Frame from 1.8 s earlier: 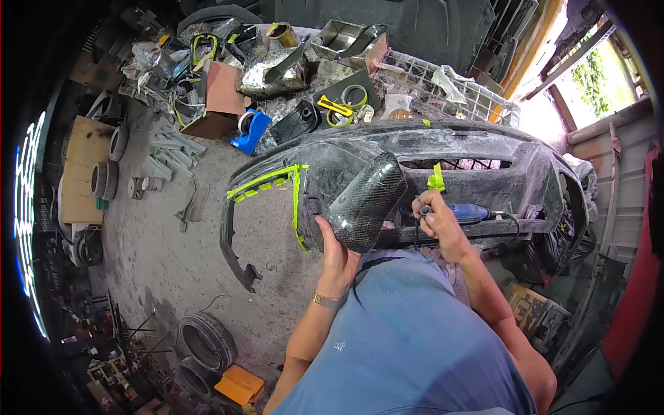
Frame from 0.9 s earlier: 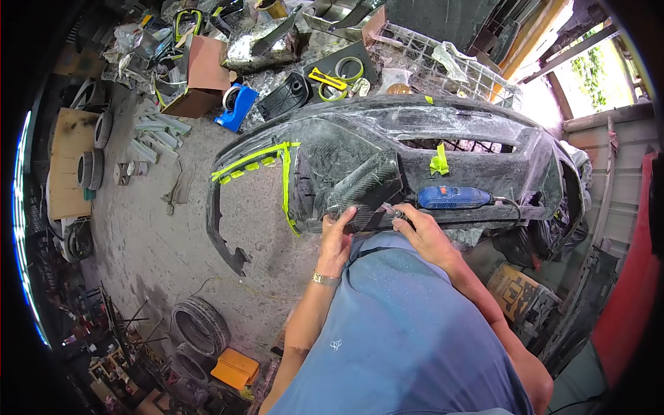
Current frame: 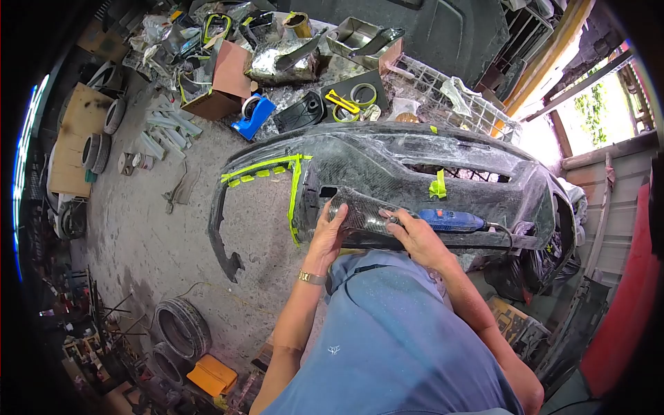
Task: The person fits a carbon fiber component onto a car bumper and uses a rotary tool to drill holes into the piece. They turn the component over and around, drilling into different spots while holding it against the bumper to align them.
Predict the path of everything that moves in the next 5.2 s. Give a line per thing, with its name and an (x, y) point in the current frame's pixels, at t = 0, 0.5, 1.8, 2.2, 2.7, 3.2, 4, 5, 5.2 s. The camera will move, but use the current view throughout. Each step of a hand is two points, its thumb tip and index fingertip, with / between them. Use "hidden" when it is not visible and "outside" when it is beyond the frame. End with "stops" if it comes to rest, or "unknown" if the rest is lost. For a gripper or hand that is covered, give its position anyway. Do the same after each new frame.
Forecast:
carbon fiber cover piece: (365, 214) (358, 213) (361, 211) (362, 208) (373, 216) (362, 216) (388, 222) (400, 209) (402, 215)
black rotary tool handpiece: (395, 221) (399, 223) (387, 215) (375, 227) (400, 214) (395, 215) (431, 203) (449, 246) (443, 229)
left hand: (345, 206)/(343, 196) (351, 220)/(345, 210) (352, 216)/(349, 208) (349, 214)/(346, 203) (353, 215)/(355, 203) (357, 216)/(348, 202) (381, 237)/(376, 226) (374, 242)/(380, 229) (381, 244)/(375, 207)
right hand: (389, 228)/(388, 212) (391, 231)/(388, 217) (377, 223)/(370, 204) (369, 238)/(365, 206) (382, 217)/(388, 209) (381, 216)/(381, 207) (408, 207)/(408, 195) (421, 242)/(422, 236) (419, 225)/(418, 217)

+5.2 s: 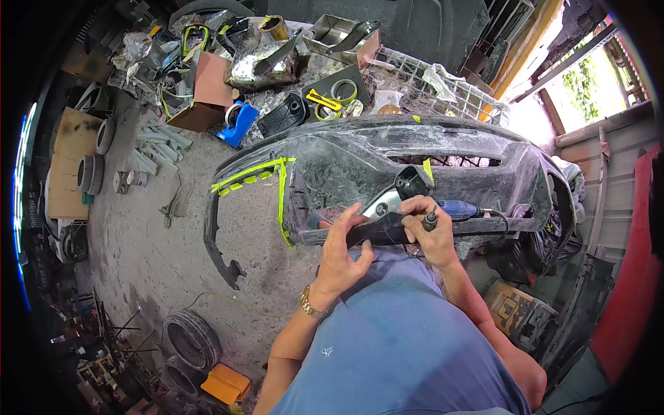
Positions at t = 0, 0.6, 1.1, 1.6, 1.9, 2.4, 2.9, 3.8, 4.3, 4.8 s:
carbon fiber cover piece: (386, 210) (388, 215) (390, 216) (381, 220) (382, 216) (388, 213) (378, 213) (352, 213) (355, 211) (354, 209)
black rotary tool handpiece: (430, 220) (428, 219) (433, 249) (420, 217) (417, 221) (424, 248) (431, 227) (378, 226) (376, 217) (381, 222)
left hand: (368, 241)/(357, 204) (375, 235)/(372, 218) (368, 251)/(370, 239) (367, 239)/(361, 235) (363, 241)/(359, 233) (367, 252)/(362, 238) (362, 238)/(357, 227) (337, 219)/(343, 207) (336, 214)/(338, 211) (346, 220)/(349, 212)
right hand: (404, 219)/(403, 211) (404, 218)/(402, 211) (407, 249)/(404, 246) (395, 217)/(392, 211) (391, 222)/(389, 215) (397, 247)/(395, 242) (404, 223)/(405, 200) (374, 230)/(377, 224) (373, 222)/(381, 220) (380, 228)/(384, 224)

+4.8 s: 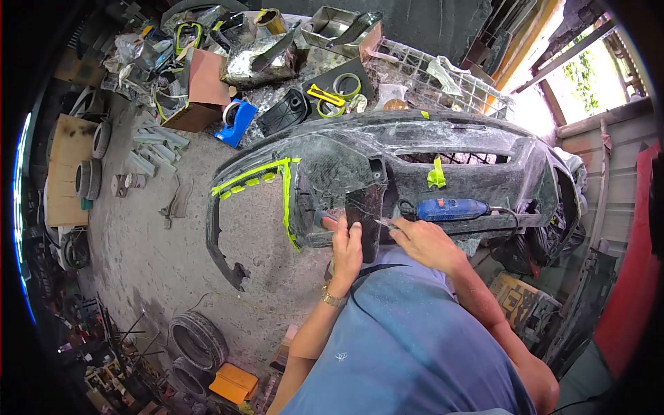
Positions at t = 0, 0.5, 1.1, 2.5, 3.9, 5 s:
carbon fiber cover piece: (365, 212) (384, 201) (383, 203) (362, 213) (371, 207) (383, 217)
black rotary tool handpiece: (394, 226) (424, 238) (420, 233) (394, 227) (428, 223) (430, 239)
left hand: (357, 224)/(359, 216) (385, 233)/(381, 223) (388, 237)/(384, 224) (348, 227)/(352, 221) (364, 247)/(364, 234) (368, 243)/(352, 237)
right hand: (393, 233)/(397, 228) (416, 243)/(417, 239) (411, 236)/(408, 228) (389, 227)/(390, 222) (408, 232)/(400, 211) (405, 241)/(402, 230)

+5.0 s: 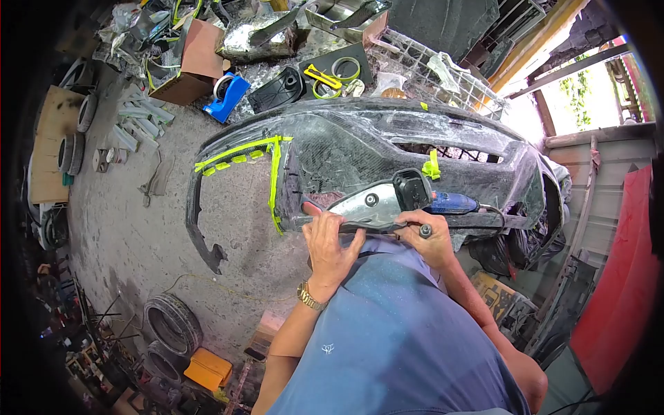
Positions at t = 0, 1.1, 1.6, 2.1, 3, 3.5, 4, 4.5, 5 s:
carbon fiber cover piece: (378, 203) (372, 213) (372, 211) (359, 209) (354, 209) (360, 216) (344, 193) (317, 170) (328, 165)
black rotary tool handpiece: (424, 230) (414, 221) (415, 250) (408, 230) (386, 249) (390, 249) (385, 244) (376, 227) (374, 220)
left hand: (360, 230)/(344, 222) (354, 229)/(339, 214) (350, 239)/(333, 231) (347, 224)/(329, 217) (332, 232)/(308, 228) (335, 238)/(312, 234) (331, 229)/(302, 221) (317, 208)/(294, 211) (324, 207)/(293, 211)
right hand: (398, 230)/(396, 219) (388, 220)/(388, 208) (391, 246)/(387, 236) (392, 235)/(396, 208) (379, 260)/(374, 249) (381, 260)/(376, 246) (375, 257)/(370, 243) (366, 241)/(366, 228) (364, 230)/(356, 210)

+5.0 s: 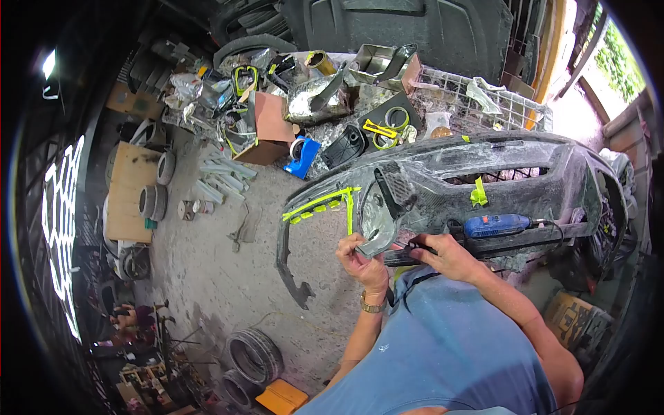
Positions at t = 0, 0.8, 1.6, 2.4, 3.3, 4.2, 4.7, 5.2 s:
carbon fiber cover piece: (382, 207) (360, 201) (362, 207) (371, 204) (377, 209) (398, 211) stops
black rotary tool handpiece: (421, 246) (393, 236) (392, 241) (404, 247) (399, 231) (408, 230) stops
left hand: (383, 240)/(358, 244) (362, 229)/(349, 231) (365, 236)/(349, 236) (369, 243)/(351, 248) (375, 230)/(366, 227) (383, 230)/(374, 226) stops
right hand: (413, 255)/(407, 240) (385, 242)/(389, 244) (383, 247)/(386, 246) (389, 253)/(382, 243) (393, 238)/(404, 235) (401, 236)/(413, 233) stops

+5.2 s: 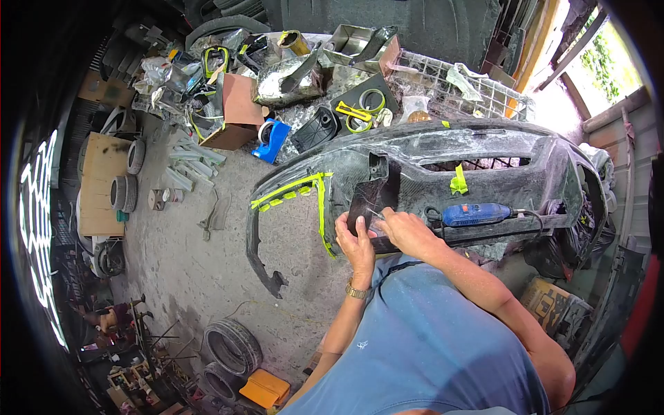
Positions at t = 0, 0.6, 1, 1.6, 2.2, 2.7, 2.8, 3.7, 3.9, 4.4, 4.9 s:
carbon fiber cover piece: (373, 199) (373, 198) (368, 207) (374, 197) (373, 203) (387, 235) (383, 232) (375, 236) (369, 244) (375, 242) (376, 244)
black rotary tool handpiece: (384, 219) (383, 220) (404, 209) (405, 180) (411, 182) (410, 189) (409, 188) (407, 238) (408, 238) (409, 258) (423, 241)
left hand: (360, 218)/(349, 215) (359, 220)/(348, 216) (356, 219)/(351, 212) (384, 229)/(376, 230) (389, 239)/(382, 234) (377, 243)/(385, 233) (367, 251)/(382, 237) (369, 265)/(368, 253) (360, 265)/(364, 252) (362, 268)/(369, 253) (359, 269)/(368, 256)
right hand: (380, 225)/(391, 222) (379, 227)/(391, 223) (396, 215)/(403, 206) (388, 186)/(380, 178) (394, 190)/(385, 184) (396, 194)/(399, 196) (396, 193)/(399, 196) (405, 246)/(409, 238) (406, 247)/(410, 240) (403, 268)/(397, 258) (410, 247)/(404, 242)

